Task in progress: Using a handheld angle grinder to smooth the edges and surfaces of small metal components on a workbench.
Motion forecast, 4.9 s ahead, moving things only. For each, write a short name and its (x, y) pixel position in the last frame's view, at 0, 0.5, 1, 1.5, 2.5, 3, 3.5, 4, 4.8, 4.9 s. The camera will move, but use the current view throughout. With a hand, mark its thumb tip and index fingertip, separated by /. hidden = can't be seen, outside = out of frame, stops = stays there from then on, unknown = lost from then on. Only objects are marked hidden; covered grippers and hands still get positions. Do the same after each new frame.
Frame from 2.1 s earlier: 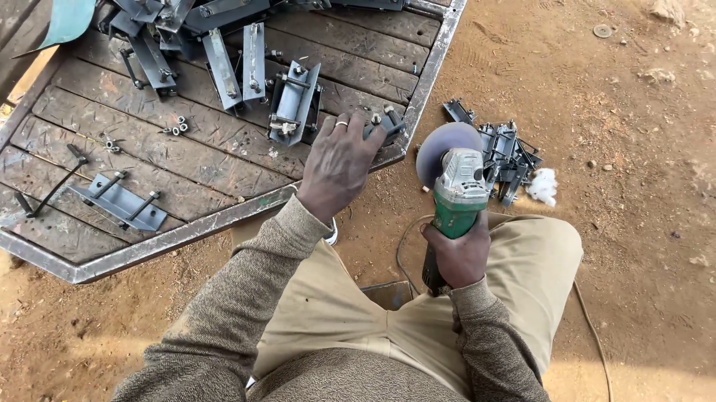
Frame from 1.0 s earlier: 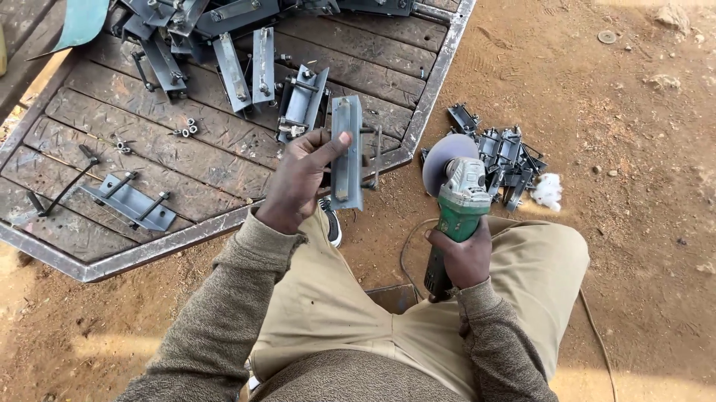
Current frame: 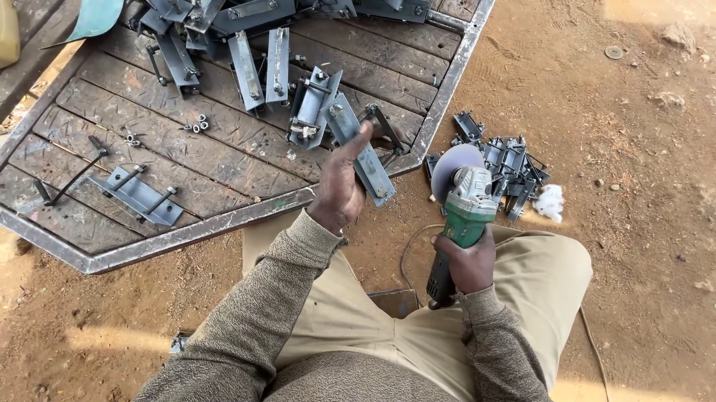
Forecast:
green angle grinder: (468, 213) (468, 213) (421, 238) (408, 241) (425, 233) (415, 241) (408, 243) (419, 237) (415, 236) (421, 234)
grey steel angle bracket with bolts: (361, 150) (365, 146) (342, 129) (346, 130) (322, 125) (333, 126) stops
left hand: (366, 126)/(380, 120) (356, 134)/(375, 127) (317, 100)/(364, 107) (324, 107)/(355, 111) (281, 102)/(336, 91) (296, 99)/(356, 95) (296, 99)/(350, 98) (300, 97)/(342, 73) (301, 102)/(353, 105) (297, 101)/(351, 100)
right hand: (431, 235)/(459, 224) (433, 238)/(459, 225) (392, 276)/(417, 245) (386, 281)/(408, 247) (398, 270)/(422, 240) (397, 276)/(410, 238) (394, 278)/(406, 235) (400, 270)/(418, 236) (400, 272)/(413, 231) (404, 270)/(420, 236)

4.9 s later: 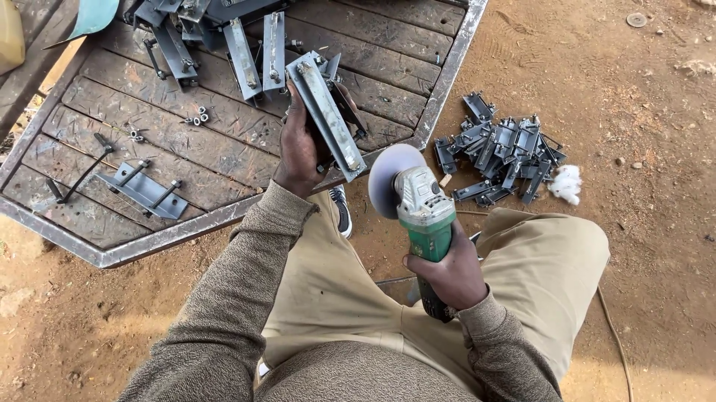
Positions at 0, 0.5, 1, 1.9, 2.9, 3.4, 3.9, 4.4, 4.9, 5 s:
green angle grinder: (426, 221) (418, 226) (421, 223) (422, 230) (416, 232) stops
grey steel angle bracket with bolts: (327, 116) (330, 115) (330, 117) (297, 80) (332, 108) stops
left hand: (291, 88)/(347, 85) (295, 86)/(353, 91) (296, 90)/(350, 88) (259, 51)/(314, 40) (299, 77)/(351, 72) (297, 75)/(354, 75) (293, 75)/(346, 68) (299, 78)/(337, 60) (299, 79)/(336, 54) (299, 79)/(350, 78)
right hand: (409, 258)/(425, 223) (404, 263)/(418, 228) (405, 261)/(420, 221) (404, 266)/(422, 226) (404, 270)/(414, 232) (403, 271)/(412, 237) (402, 276)/(409, 239) (403, 269)/(413, 229) (401, 273)/(410, 240) (406, 270)/(414, 233)

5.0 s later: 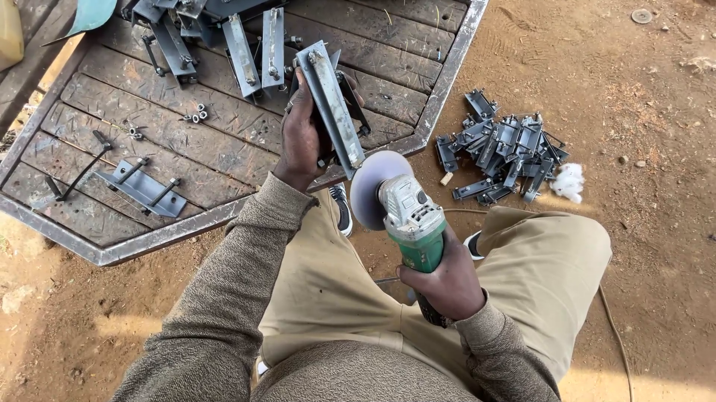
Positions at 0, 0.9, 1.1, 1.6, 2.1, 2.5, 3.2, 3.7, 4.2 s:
green angle grinder: (415, 231) (428, 225) (428, 225) (422, 232) (422, 231) (418, 235) (406, 244) stops
grey steel angle bracket with bolts: (331, 108) (323, 106) (319, 116) (328, 119) (323, 114) stops
left hand: (299, 77)/(350, 76) (284, 75)/(328, 63) (274, 71)/(321, 75) (300, 78)/(355, 81) (290, 76)/(352, 69) (294, 95)/(353, 55) (304, 106)/(346, 65) (310, 106)/(328, 75) (310, 106)/(329, 79)
right hand: (406, 270)/(415, 232) (408, 262)/(425, 230) (407, 263)/(424, 232) (400, 275)/(415, 242) (401, 274)/(418, 244) (400, 278)/(413, 246) (392, 287)/(402, 245) stops

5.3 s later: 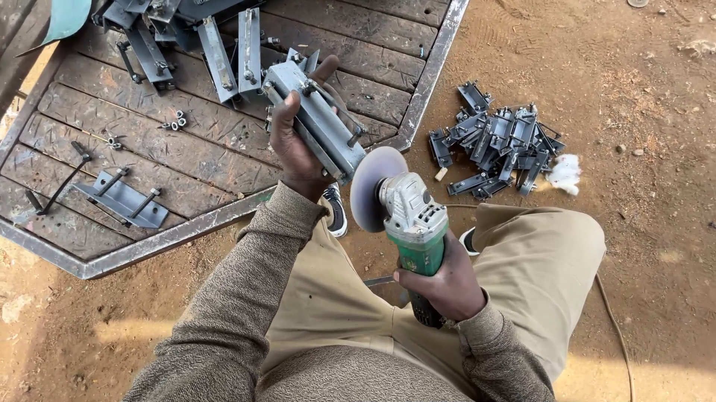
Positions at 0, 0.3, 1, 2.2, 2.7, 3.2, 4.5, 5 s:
green angle grinder: (416, 232) (432, 222) (486, 205) (601, 139) (605, 148) (590, 149) (544, 171) (532, 172)
grey steel angle bracket with bolts: (315, 121) (321, 123) (392, 149) (467, 166) (465, 182) stops
left hand: (295, 94)/(335, 60) (296, 96)/(342, 66) (412, 126)/(429, 118) (478, 158)/(462, 164) (619, 67)/(606, 102) unknown
right hand: (396, 273)/(411, 238) (411, 261)/(422, 233) (448, 232)/(468, 219) (567, 148)/(566, 152) (572, 150)/(572, 155) (560, 155)/(556, 159) (517, 181)/(527, 176) (504, 181)/(515, 177)

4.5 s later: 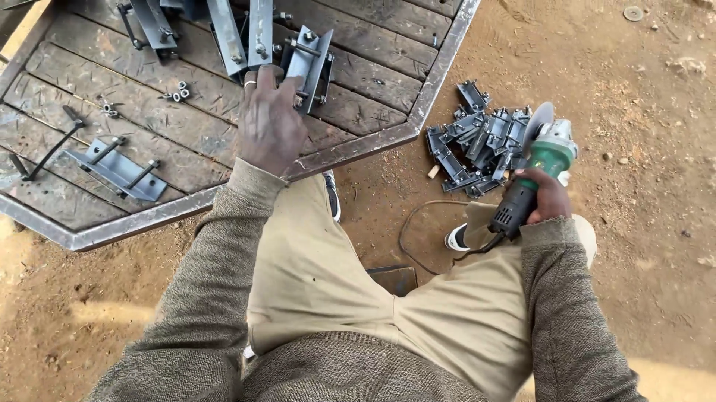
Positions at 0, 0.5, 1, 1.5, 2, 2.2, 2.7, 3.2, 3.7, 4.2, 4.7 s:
green angle grinder: (545, 165) (532, 165) (523, 159) (531, 157) (534, 156) (532, 155) (533, 151) (503, 161) (445, 174) (422, 163) (400, 170)
grey steel angle bracket with bolts: (307, 69) (307, 69) (312, 53) (309, 47) (307, 66) (318, 64) (331, 97) (346, 102) (342, 106) (332, 76) (320, 35)
left hand: (282, 104)/(298, 84) (239, 88)/(245, 86) (339, 85)/(322, 66) (300, 51)/(298, 45) (295, 66)/(290, 59) (297, 72)/(296, 59) (346, 87)/(329, 79) (362, 89)/(355, 76) (326, 54)/(337, 67) (297, 40)/(323, 49) (289, 0)/(310, 4)
right hand: (518, 173)/(527, 169) (505, 173)/(515, 170) (499, 164)/(499, 168) (507, 163)/(507, 167) (508, 163)/(507, 167) (507, 164)/(505, 168) (504, 162)/(508, 164) (457, 181)/(481, 173) (402, 210)/(415, 189) (386, 207)/(408, 178) (372, 209)/(395, 170)

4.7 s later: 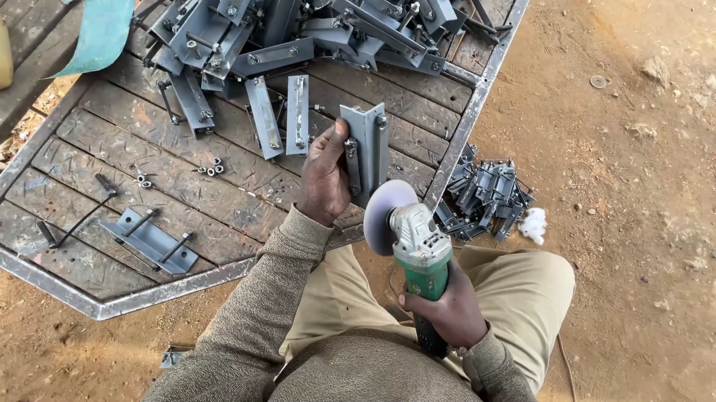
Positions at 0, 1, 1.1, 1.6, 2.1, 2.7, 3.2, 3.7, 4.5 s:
green angle grinder: (423, 259) (446, 242) (457, 236) (466, 235) (462, 236) (457, 238) (453, 241) (453, 240) (439, 259)
grey steel angle bracket with bolts: (365, 153) (371, 195) (370, 203) (379, 225) (375, 231) (375, 235) (371, 237) (370, 237) (375, 185)
left hand: (341, 124)/(357, 124) (365, 153)/(375, 161) (373, 159)/(378, 172) (393, 187)/(391, 198) (389, 194)/(388, 202) (389, 200)/(388, 209) (388, 201)/(386, 212) (387, 202)/(385, 213) (363, 174)/(364, 176)
right hand: (400, 296)/(417, 256) (414, 279)/(440, 246) (422, 269)/(454, 237) (436, 260)/(475, 234) (437, 262)/(472, 240) (437, 266)/(470, 244) (438, 270)/(469, 246) (436, 271)/(467, 248) (417, 291)/(445, 263)

